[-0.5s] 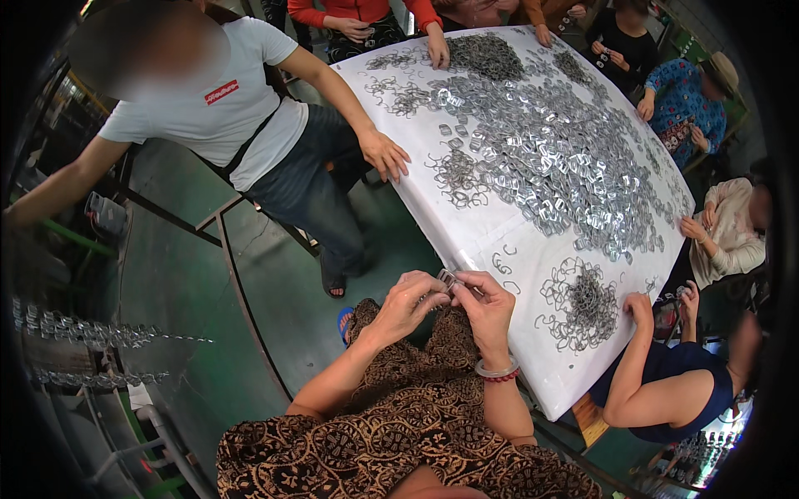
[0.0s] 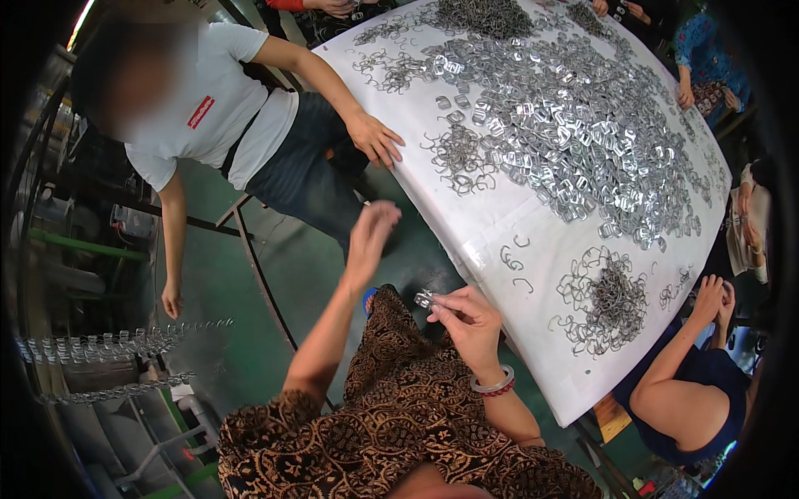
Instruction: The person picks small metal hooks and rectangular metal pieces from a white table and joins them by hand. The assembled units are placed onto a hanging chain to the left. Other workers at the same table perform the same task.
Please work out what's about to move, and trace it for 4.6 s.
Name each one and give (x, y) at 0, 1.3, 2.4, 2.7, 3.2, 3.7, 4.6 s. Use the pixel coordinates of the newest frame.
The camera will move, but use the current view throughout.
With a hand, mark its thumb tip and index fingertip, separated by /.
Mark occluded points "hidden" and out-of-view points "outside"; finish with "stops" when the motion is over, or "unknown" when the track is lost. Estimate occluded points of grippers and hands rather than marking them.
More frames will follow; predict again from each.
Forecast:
chain of linked metal pieces: (426, 299) (440, 295) (421, 331) (443, 307) (438, 315) (441, 306) (464, 302)
left hand: (393, 220)/(396, 211) (433, 263)/(440, 260) (456, 162)/(449, 151) (460, 158)/(454, 145) (468, 157)/(462, 152) (450, 196)/(451, 193) (457, 306)/(456, 299)
right hand: (435, 309)/(432, 298) (456, 294)/(454, 283) (427, 335)/(426, 328) (441, 324)/(439, 318) (439, 325)/(439, 317) (454, 309)/(452, 302) (503, 287)/(500, 281)

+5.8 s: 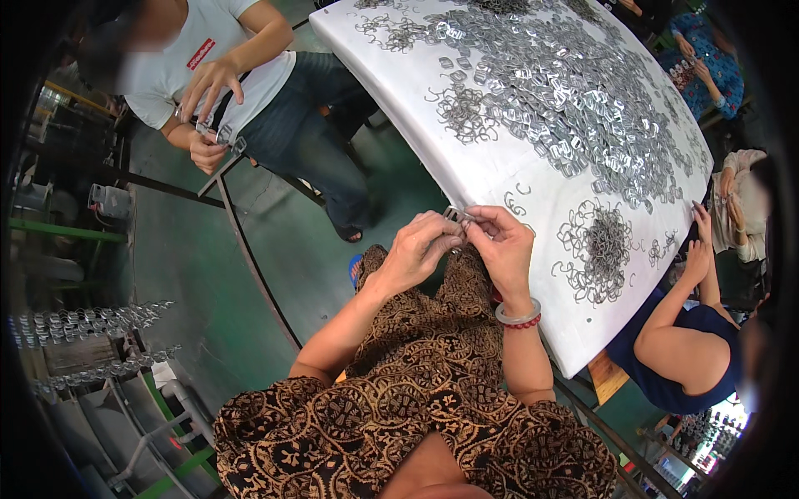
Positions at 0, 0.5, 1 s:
left hand: (456, 242)/(455, 234) (434, 233)/(429, 216) (446, 102)/(451, 98)
right hand: (468, 222)/(467, 207) (461, 233)/(462, 220) (456, 248)/(457, 239)

